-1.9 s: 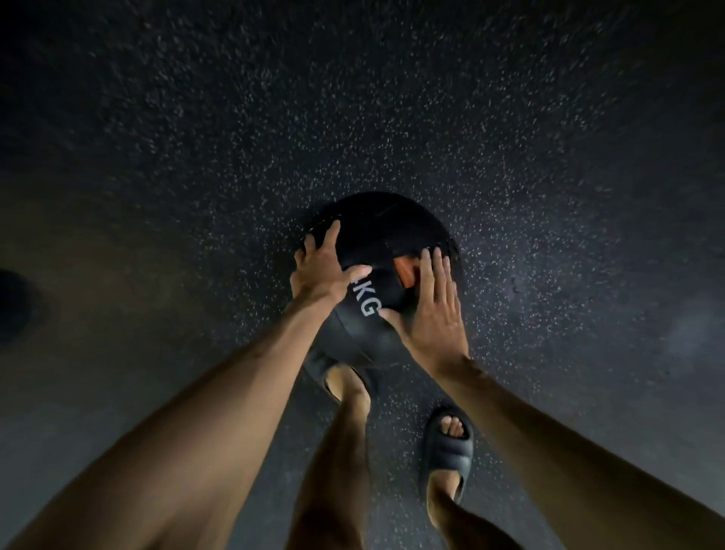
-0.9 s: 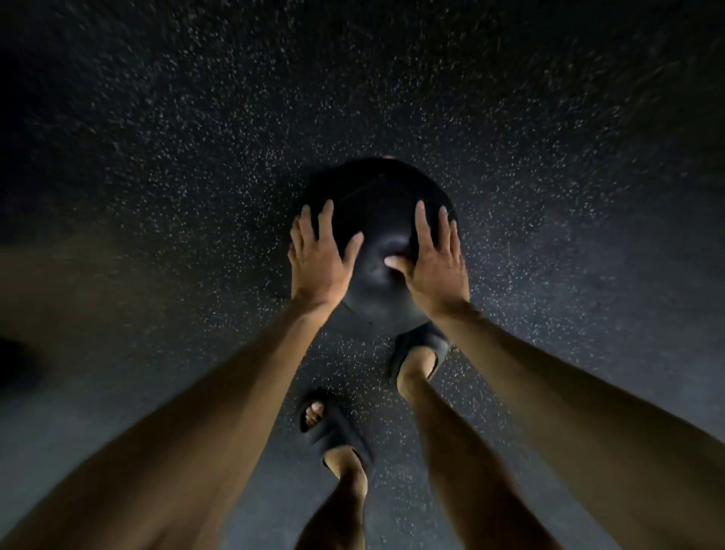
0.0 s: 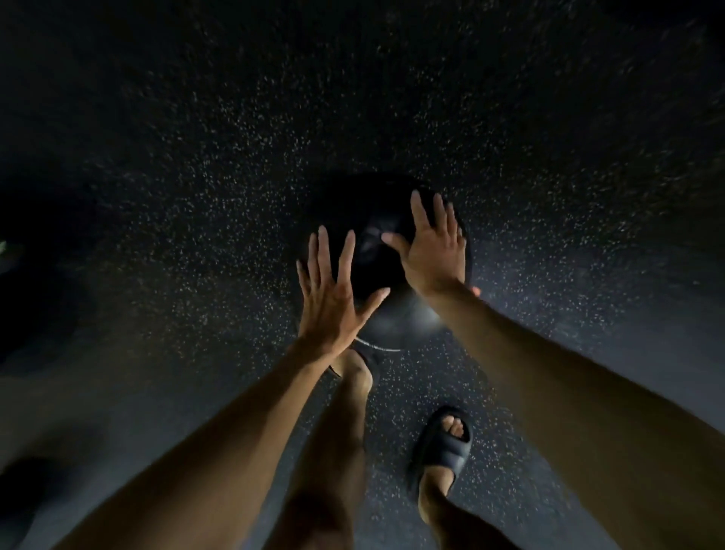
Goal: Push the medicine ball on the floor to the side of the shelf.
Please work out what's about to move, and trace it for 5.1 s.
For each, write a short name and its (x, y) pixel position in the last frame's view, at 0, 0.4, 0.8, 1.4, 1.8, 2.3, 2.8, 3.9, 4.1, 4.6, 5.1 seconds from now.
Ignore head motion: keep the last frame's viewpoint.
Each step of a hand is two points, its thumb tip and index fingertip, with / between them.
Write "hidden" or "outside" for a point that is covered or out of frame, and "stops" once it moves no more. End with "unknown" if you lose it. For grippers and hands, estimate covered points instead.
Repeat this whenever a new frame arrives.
black 4KG wall ball with orange tabs: (383, 263) (371, 193) (378, 137) (390, 70) (385, 25) outside outside outside outside stops
left hand: (386, 282)/(347, 228) (344, 106)/(309, 96) (383, 107)/(339, 42) outside outside outside outside outside outside unknown
right hand: (387, 223)/(419, 190) (364, 192)/(404, 136) (420, 39)/(449, 27) outside outside outside outside outside outside unknown

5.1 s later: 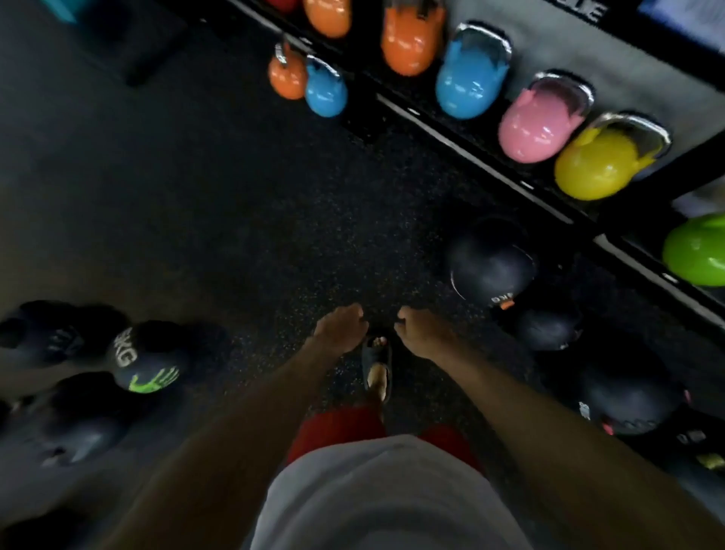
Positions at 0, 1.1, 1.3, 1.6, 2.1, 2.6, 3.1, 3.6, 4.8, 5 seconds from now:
black 5KG medicine ball with green handprint: (151, 356) (151, 356) (151, 356) (151, 356) (151, 356) (148, 353) (168, 349) (207, 339) (276, 285) (290, 273)
left hand: (362, 321)/(357, 317) outside outside outside (33, 416)/(42, 415) (100, 375)/(101, 362) (123, 353)/(114, 346) (169, 342)/(166, 318) (276, 269)/(276, 253) (274, 277)/(278, 250)
right hand: (396, 321)/(401, 321) outside/(57, 537) outside/(42, 526) (19, 492)/(44, 475) (71, 407)/(88, 404) (110, 377)/(140, 349) (138, 352)/(170, 334) (209, 339)/(228, 341) (262, 290)/(289, 288) (287, 270)/(309, 274)

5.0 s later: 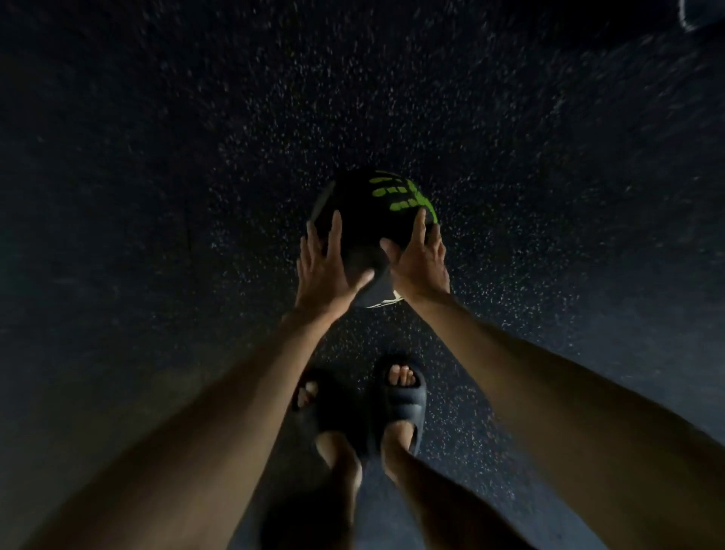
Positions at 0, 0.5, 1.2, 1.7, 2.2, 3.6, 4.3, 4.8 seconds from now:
black 5KG medicine ball with green handprint: (376, 238) (402, 187) (415, 91) (462, 40) outside outside stops
left hand: (373, 269)/(333, 216) (400, 189)/(368, 113) (421, 41)/(372, 16) outside outside outside unknown
right hand: (385, 237)/(425, 209) (405, 177)/(459, 152) outside/(488, 17) outside outside outside unknown

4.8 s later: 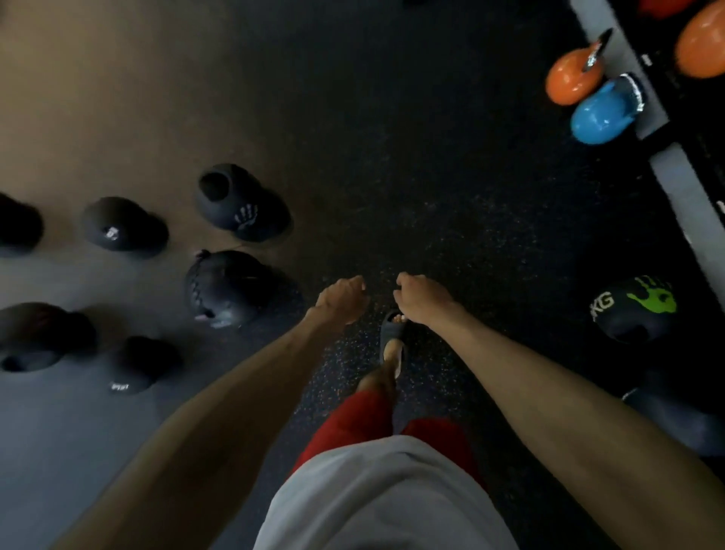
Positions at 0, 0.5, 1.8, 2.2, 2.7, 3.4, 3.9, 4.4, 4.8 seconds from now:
black laced wall ball with purple tabs: (227, 288) (227, 288) (224, 284) (250, 272) (294, 250) (348, 229) (388, 217) (423, 207) (461, 207)
left hand: (365, 294)/(363, 290) (233, 376)/(233, 372) (184, 296)/(178, 292) (217, 273)/(200, 273) (283, 241)/(279, 226) (338, 234)/(340, 209) (376, 217)/(391, 195) (419, 201)/(438, 180) (464, 200)/(470, 181)
right hand: (395, 288)/(400, 284) (267, 355)/(276, 346) (195, 297)/(225, 277) (254, 262)/(276, 257) (267, 268)/(300, 259) (347, 244)/(368, 243) (389, 220)/(416, 227) (413, 203)/(441, 212) (482, 212)/(491, 227)

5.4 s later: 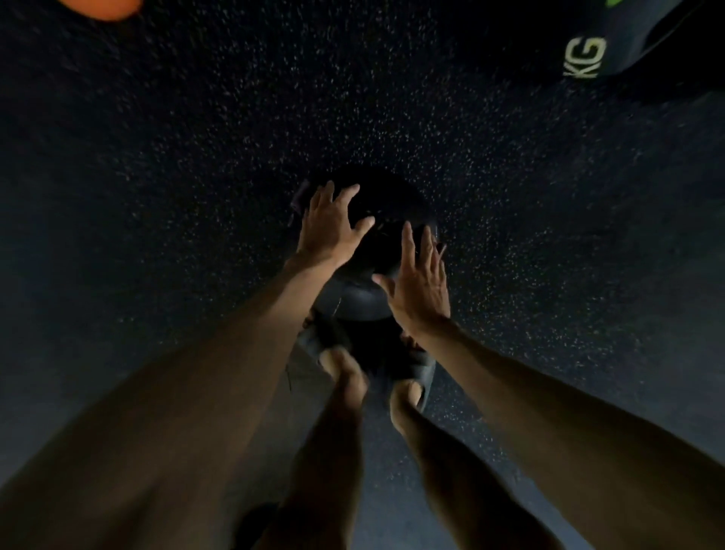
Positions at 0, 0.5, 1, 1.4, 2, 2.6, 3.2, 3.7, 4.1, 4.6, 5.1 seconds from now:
black laced wall ball with purple tabs: (368, 244) (375, 152) (402, 38) outside outside outside hidden hidden hidden hidden hidden
left hand: (370, 217)/(353, 182) (365, 182)/(356, 107) (387, 65)/(350, 25) outside outside outside unknown
right hand: (374, 274)/(412, 225) (399, 150)/(431, 127) (418, 81)/(461, 32) outside outside outside unknown

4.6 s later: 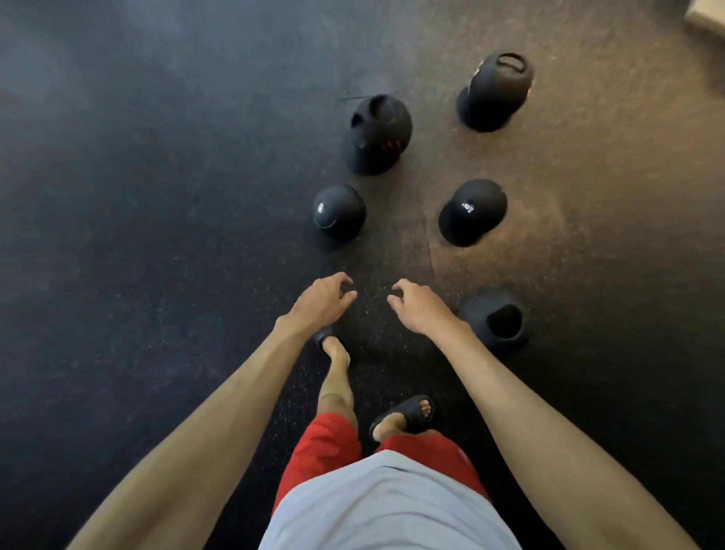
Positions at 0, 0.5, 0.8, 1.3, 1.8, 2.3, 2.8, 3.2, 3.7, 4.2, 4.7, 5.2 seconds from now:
small black 3KG slam ball: (338, 210) (338, 210) (338, 210) (338, 210) (338, 210) (338, 210) (341, 213) (343, 231) (346, 254) (350, 288) (359, 312) (367, 340)
left hand: (354, 293)/(349, 282) (264, 203)/(265, 199) (213, 173)/(216, 171) (177, 110)/(181, 113) (256, 86)/(261, 91) (296, 131)/(298, 135) (330, 181)/(342, 185) (330, 206)/(358, 203) (340, 255)/(365, 250) (337, 270)/(365, 290) (362, 318)/(382, 324) (372, 326)/(395, 348)
right hand: (390, 294)/(394, 283) (294, 205)/(305, 202) (244, 175)/(256, 176) (203, 108)/(212, 119) (268, 101)/(277, 114) (297, 160)/(301, 169) (325, 191)/(331, 221) (334, 233)/(329, 251) (334, 234)/(332, 263) (338, 307)/(330, 311) (355, 303)/(344, 331) (368, 334)/(353, 354)

